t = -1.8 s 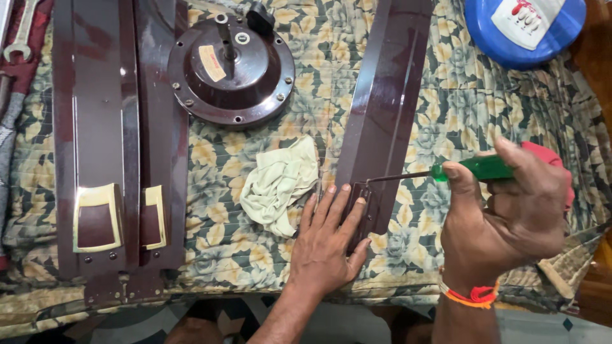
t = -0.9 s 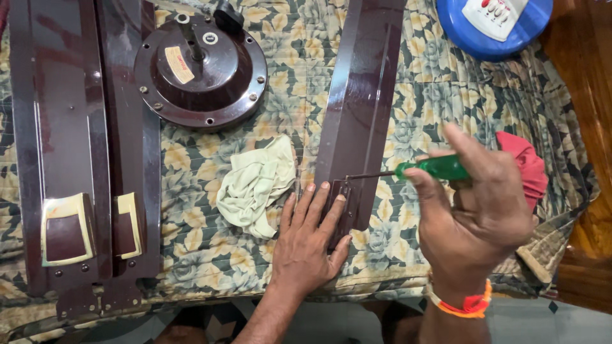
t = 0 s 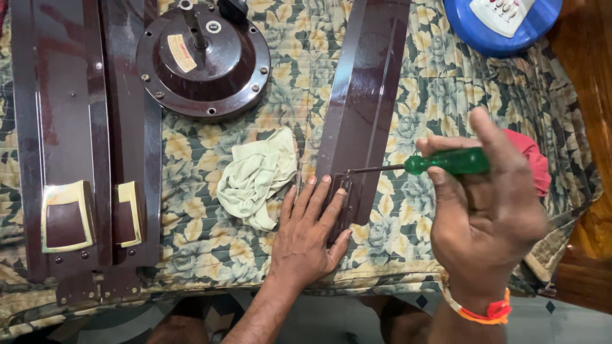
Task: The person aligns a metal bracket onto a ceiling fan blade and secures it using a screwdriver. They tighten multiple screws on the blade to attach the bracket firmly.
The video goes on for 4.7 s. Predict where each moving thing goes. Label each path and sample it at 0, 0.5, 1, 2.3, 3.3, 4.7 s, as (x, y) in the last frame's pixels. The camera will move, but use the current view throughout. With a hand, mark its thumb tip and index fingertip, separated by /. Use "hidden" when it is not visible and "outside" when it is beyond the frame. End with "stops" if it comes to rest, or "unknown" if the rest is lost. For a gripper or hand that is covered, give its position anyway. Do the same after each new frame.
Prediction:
green-handled screwdriver: (416, 164) (415, 186) (412, 186) (407, 189) stops
left hand: (345, 231)/(340, 190) (347, 232)/(339, 190) (346, 230)/(338, 189) (344, 229)/(329, 184) stops
right hand: (436, 163)/(478, 119) (436, 182)/(467, 143) (444, 189)/(464, 140) (424, 180)/(443, 139) (425, 177)/(454, 155) (427, 199)/(459, 156)

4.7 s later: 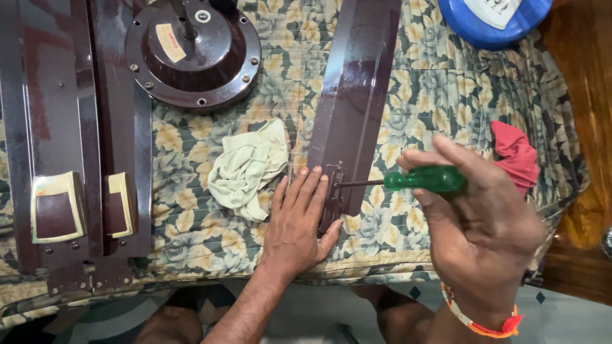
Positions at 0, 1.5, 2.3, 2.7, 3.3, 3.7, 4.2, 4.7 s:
green-handled screwdriver: (394, 181) (408, 163) (395, 159) (393, 163) (469, 146) (488, 146) (496, 146) (453, 154)
left hand: (337, 222)/(323, 177) (346, 184)/(356, 173) (326, 181)/(332, 165) (324, 188)/(327, 171) (341, 192)/(340, 174) (338, 188)/(338, 173) (334, 187)/(336, 170) (340, 195)/(335, 163)
right hand: (414, 191)/(445, 147) (416, 171)/(475, 120) (365, 173)/(358, 158) (353, 174)/(355, 162) (412, 161)/(414, 147) (430, 162)/(433, 149) (440, 156)/(446, 150) (402, 154)/(400, 148)

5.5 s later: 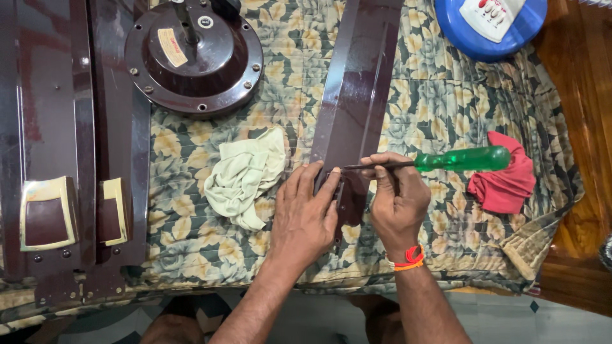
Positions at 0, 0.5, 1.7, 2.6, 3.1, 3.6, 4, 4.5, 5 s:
green-handled screwdriver: (422, 162) (416, 157) (402, 155) (409, 152) (405, 159) (445, 151) (492, 161) (450, 152) (452, 153)
right hand: (380, 164)/(378, 157) (375, 162)/(372, 154) (364, 158)/(373, 150) (367, 159)/(379, 146) (373, 159)/(381, 146) (412, 155)/(416, 131) (464, 154)/(462, 146) (421, 163)/(418, 162) (425, 164)/(422, 163)

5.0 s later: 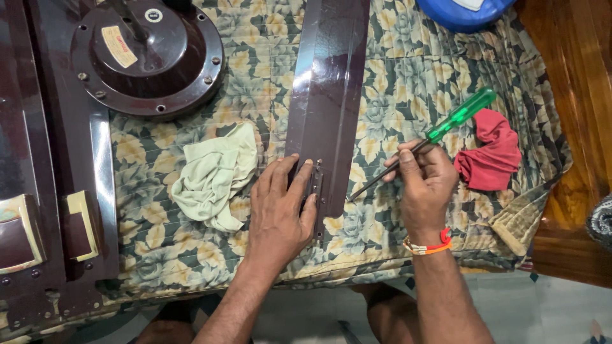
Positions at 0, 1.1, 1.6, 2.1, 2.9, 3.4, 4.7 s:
green-handled screwdriver: (432, 136) (495, 158) (487, 165) (487, 177) (435, 169) (427, 153) (412, 141)
right hand: (405, 149)/(402, 148) (472, 145)/(465, 141) (468, 150)/(463, 143) (470, 161)/(461, 158) (393, 160)/(394, 154) (384, 151)/(385, 145) (376, 145)/(400, 111)

